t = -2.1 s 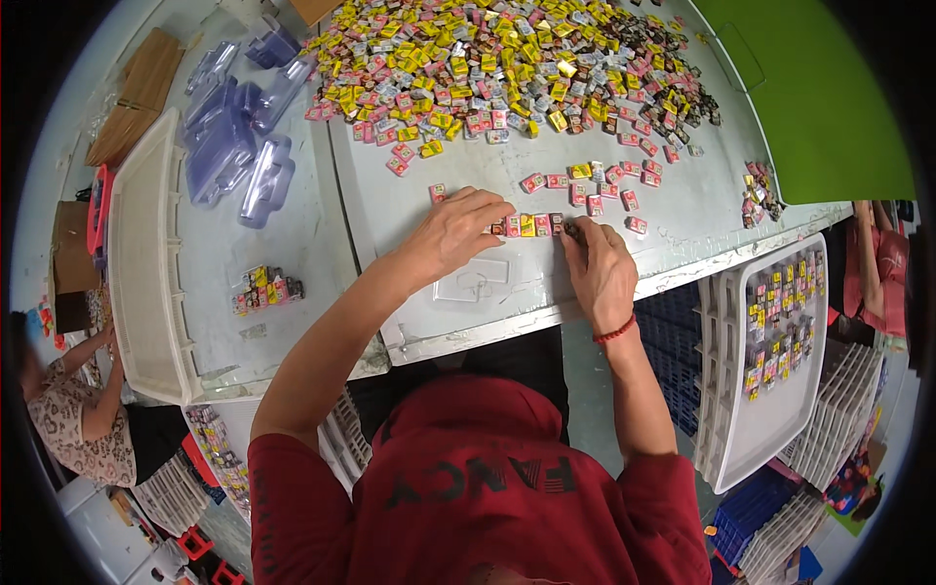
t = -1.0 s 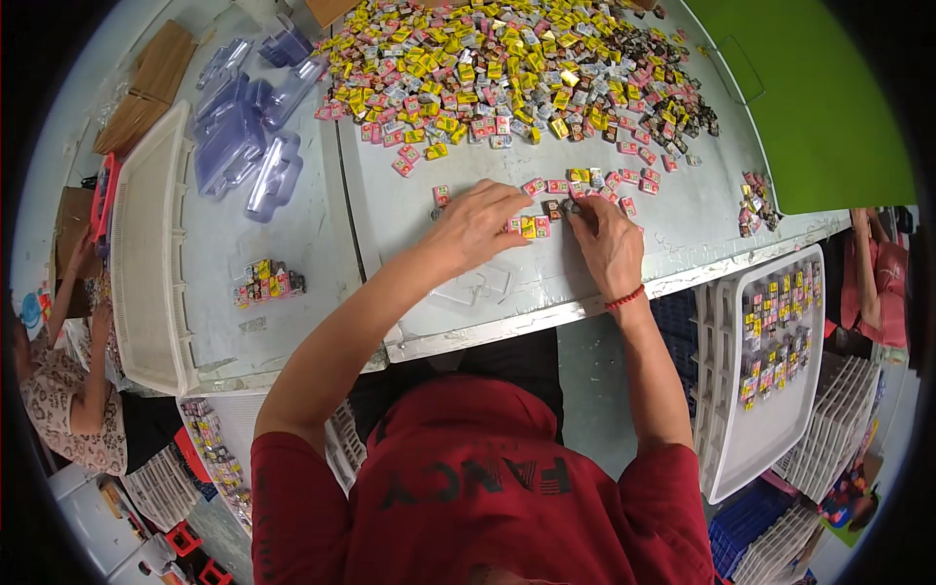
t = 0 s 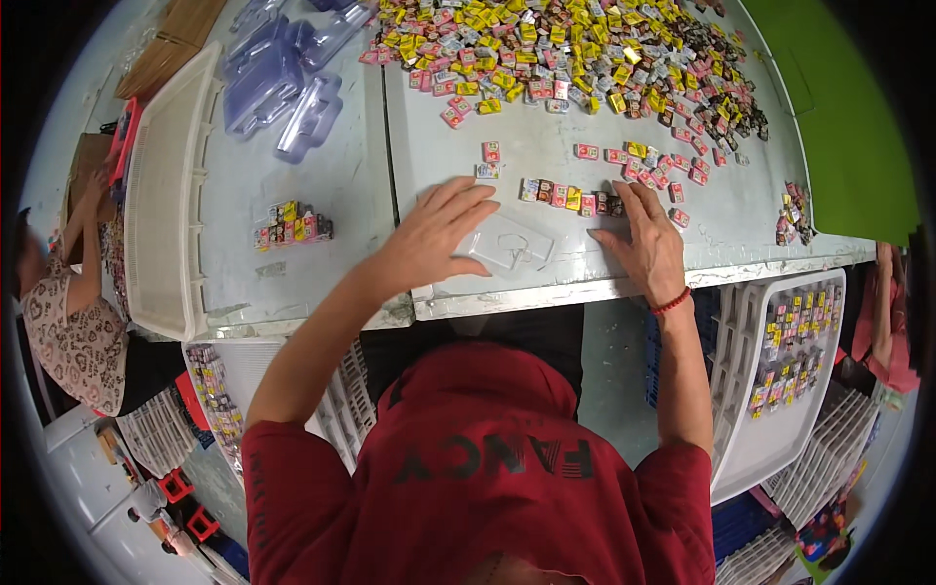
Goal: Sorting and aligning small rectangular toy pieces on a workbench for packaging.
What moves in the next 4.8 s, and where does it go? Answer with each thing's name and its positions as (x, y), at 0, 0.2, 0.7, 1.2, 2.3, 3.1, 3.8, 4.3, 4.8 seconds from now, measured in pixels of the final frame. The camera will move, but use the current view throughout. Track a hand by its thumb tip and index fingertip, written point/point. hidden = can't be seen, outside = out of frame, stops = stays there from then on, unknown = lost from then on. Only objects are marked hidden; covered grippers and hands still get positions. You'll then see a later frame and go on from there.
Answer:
row of colorful toy pieces: (570, 197) (568, 200) (565, 198) (569, 200) (568, 197) (569, 196) (570, 205) (558, 213) (567, 213)
clear plastic blister tray: (510, 243) (516, 233) (519, 234) (521, 233) (509, 198) (516, 249) stops
small white toy piece: (486, 171) (486, 171) hidden hidden (509, 154) hidden hidden (505, 139) (505, 139)
small pink toy piece: (491, 152) (491, 152) hidden hidden hidden (475, 130) stops
left hand: (485, 264)/(492, 200) (499, 269)/(488, 206) (522, 208)/(534, 169) (529, 209)/(540, 177) (489, 171)/(499, 146) (517, 193)/(529, 166) (537, 208)/(557, 180) (542, 211)/(556, 188) (551, 205)/(572, 186)
right hand: (600, 233)/(618, 183) (603, 228)/(619, 183) (592, 221)/(602, 180) (596, 216)/(601, 185) (600, 215)/(604, 188) (599, 216)/(604, 186) (587, 219)/(595, 187) (570, 230)/(580, 196) (586, 219)/(589, 191)

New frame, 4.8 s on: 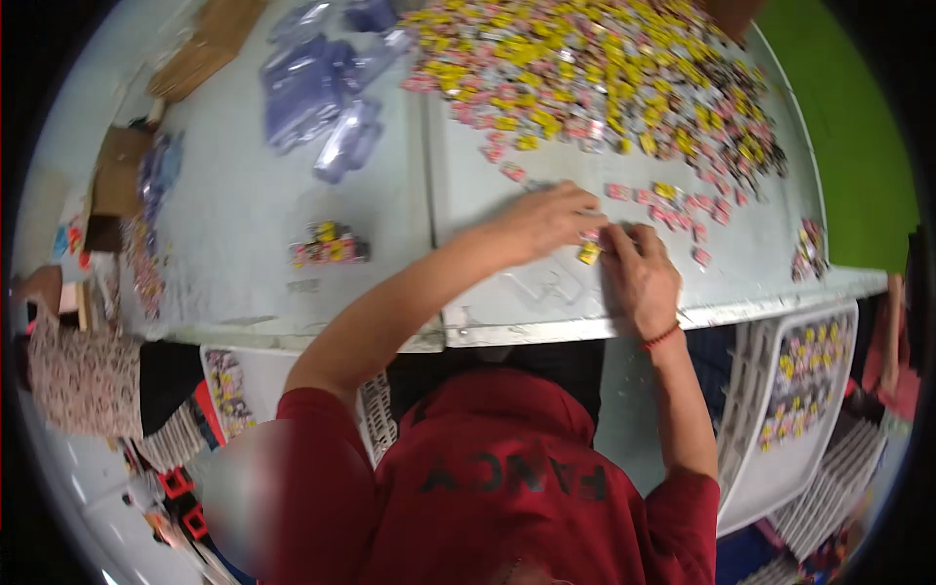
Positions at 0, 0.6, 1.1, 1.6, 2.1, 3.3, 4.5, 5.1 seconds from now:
row of colorful toy pieces: (589, 247) (594, 240) (590, 235) (586, 229) (588, 231) (587, 233) (580, 228) (585, 235)
left hand: (575, 239)/(595, 221) (592, 256)/(602, 242) (605, 246)/(606, 229) (548, 242)/(561, 200) (571, 248)/(581, 207) (550, 250)/(564, 209) (543, 238)/(559, 199) (565, 246)/(575, 221)
right hand: (608, 253)/(612, 226) (623, 243)/(625, 224) (631, 246)/(631, 235) (618, 250)/(628, 229) (616, 250)/(626, 228) (607, 255)/(614, 227) stops

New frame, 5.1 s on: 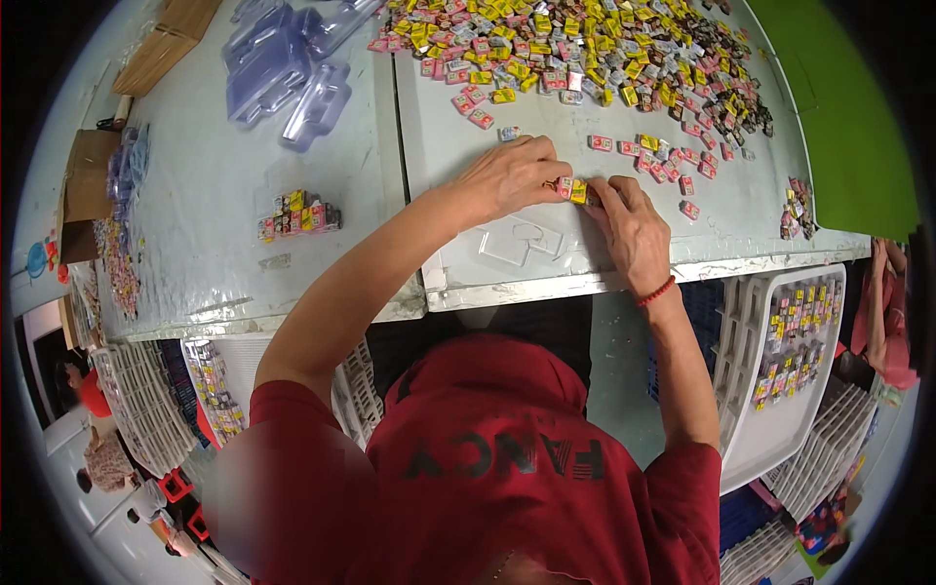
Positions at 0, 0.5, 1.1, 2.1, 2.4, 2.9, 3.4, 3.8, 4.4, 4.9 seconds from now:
row of colorful toy pieces: (573, 190) (509, 226) (511, 215) (506, 215) (507, 208) (515, 208) stops
clear plastic blister tray: (521, 241) (521, 241) (521, 241) (506, 222) stops
small white toy piece: (509, 133) (509, 133) (509, 133) (509, 133) (506, 127) (615, 185) (611, 197) stops
left hand: (553, 201)/(562, 175) (486, 237)/(493, 212) (492, 224)/(486, 204) (496, 260)/(482, 192) (457, 233)/(436, 185) (487, 257)/(473, 193) (491, 262)/(467, 194) (489, 268)/(479, 205) (467, 220)/(464, 204) (465, 221)/(462, 211)
right hand: (594, 208)/(595, 180) (530, 245)/(532, 217) (542, 234)/(546, 220) (513, 245)/(537, 195) (525, 154)/(515, 125) (617, 199)/(619, 181) (534, 251)/(550, 210) (528, 256)/(548, 218) (532, 250)/(547, 213) (526, 257)/(547, 215)

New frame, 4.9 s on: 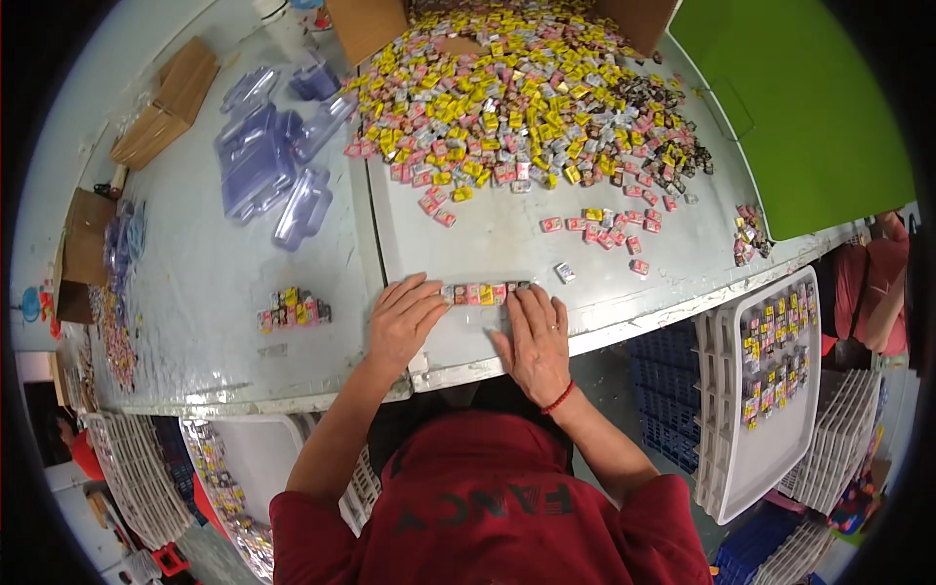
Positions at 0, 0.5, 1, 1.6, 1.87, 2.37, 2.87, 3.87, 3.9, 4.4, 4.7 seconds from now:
small yellow toy piece: hidden (606, 170) (609, 190) (607, 193) (614, 200) (610, 204) (577, 203) (544, 181) (530, 182) (487, 316) (491, 308)
few dark and silver toy pieces: hidden hidden hidden hidden hidden hidden hidden (686, 188) (681, 186) (532, 300) (504, 305)
left hand: (441, 308)/(437, 300) (565, 209)/(569, 194) (567, 215)/(568, 203) (601, 203)/(602, 188) (606, 210)/(608, 198) (605, 211)/(605, 199) (573, 212)/(575, 198) (531, 198)/(529, 184) (522, 202)/(521, 188) (479, 332)/(480, 316) (487, 325)/(488, 310)
right hand: (497, 335)/(512, 295) (611, 189)/(613, 170) (619, 212)/(617, 193) (624, 212)/(627, 200) (623, 215)/(633, 201) (620, 216)/(639, 186) (658, 204)/(661, 199) (680, 188)/(679, 185) (680, 188)/(680, 184) (539, 304)/(538, 285) (506, 311)/(507, 303)

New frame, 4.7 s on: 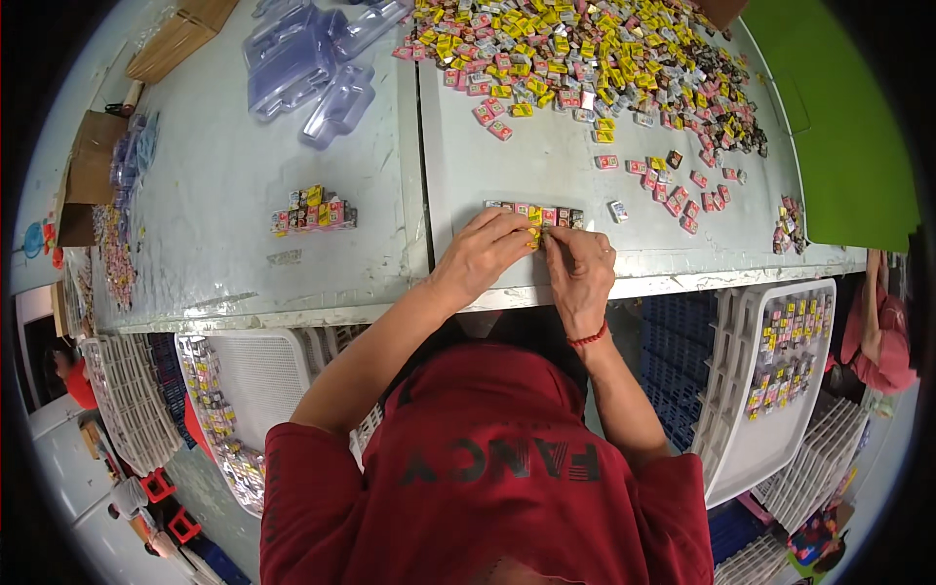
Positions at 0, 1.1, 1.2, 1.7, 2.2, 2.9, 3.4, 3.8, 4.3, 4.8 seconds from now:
row of colorful toy pieces: (535, 215) (532, 219) (533, 219) (534, 216) (544, 222) (550, 217) (545, 209) (559, 225) (533, 213) (520, 225)
clear plastic blister tray: (537, 227) (533, 229) (534, 229) (534, 224) (543, 230) (548, 222) (544, 214) (560, 231) (537, 219) (527, 229)
left hand: (526, 252)/(531, 237) (522, 253)/(528, 240) (522, 254)/(528, 241) (522, 253)/(529, 240) (536, 256)/(542, 245) (547, 255)/(545, 248) (555, 296)/(552, 222) (549, 255)/(540, 206) (506, 195)/(502, 197) (506, 207)/(502, 210)
right hand: (551, 240)/(553, 232) (546, 248)/(553, 235) (546, 249)/(552, 236) (547, 244)/(552, 233) (562, 243)/(563, 237) (565, 237)/(565, 233) (553, 247)/(574, 205) (568, 245)/(589, 201) (590, 233)/(600, 204) (570, 218)/(567, 203)

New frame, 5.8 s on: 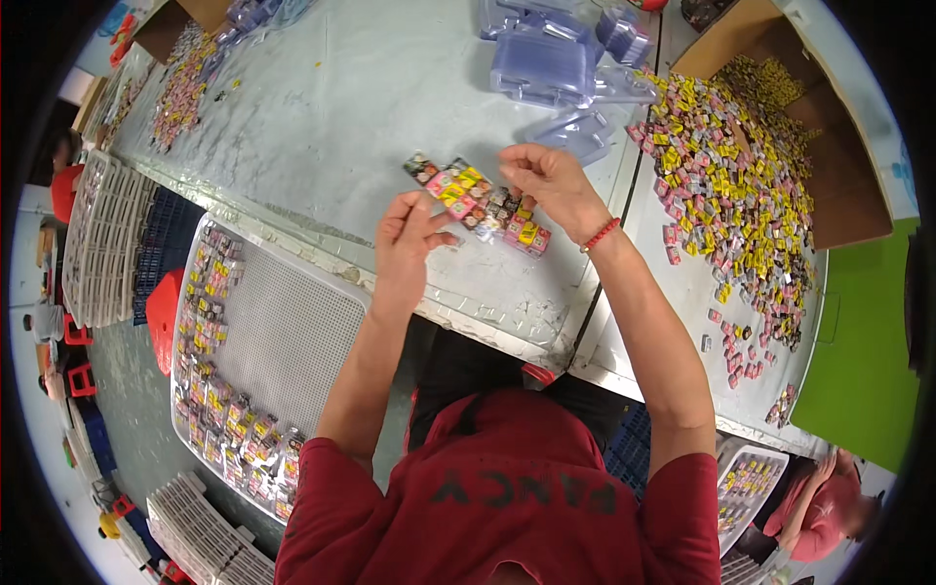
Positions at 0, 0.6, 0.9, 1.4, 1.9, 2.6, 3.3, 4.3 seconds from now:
row of colorful toy pieces: (452, 193) (383, 202) (383, 202) (383, 202) (383, 202) (383, 202) (398, 203) (496, 210)
clear plastic blister tray: (456, 190) (385, 198) (385, 198) (385, 198) (385, 198) (385, 198) (397, 200) (497, 207)
small yellow toy piece: (467, 178) (389, 184) stops
few dark and silver toy pieces: (456, 168) (379, 180) stops
left hand: (424, 199)/(436, 199) (360, 224)/(368, 220) (488, 226)/(491, 198) (527, 217)/(531, 191) (543, 234)/(533, 186) (504, 253)/(511, 189) (404, 234)/(399, 177) (469, 240)/(454, 200)
right hand: (510, 169)/(504, 163) (539, 255)/(552, 228) (536, 259)/(550, 232) (540, 246)/(551, 231) (552, 239)/(562, 232) (506, 256)/(519, 216) (545, 269)/(551, 238) (537, 199)/(547, 171)

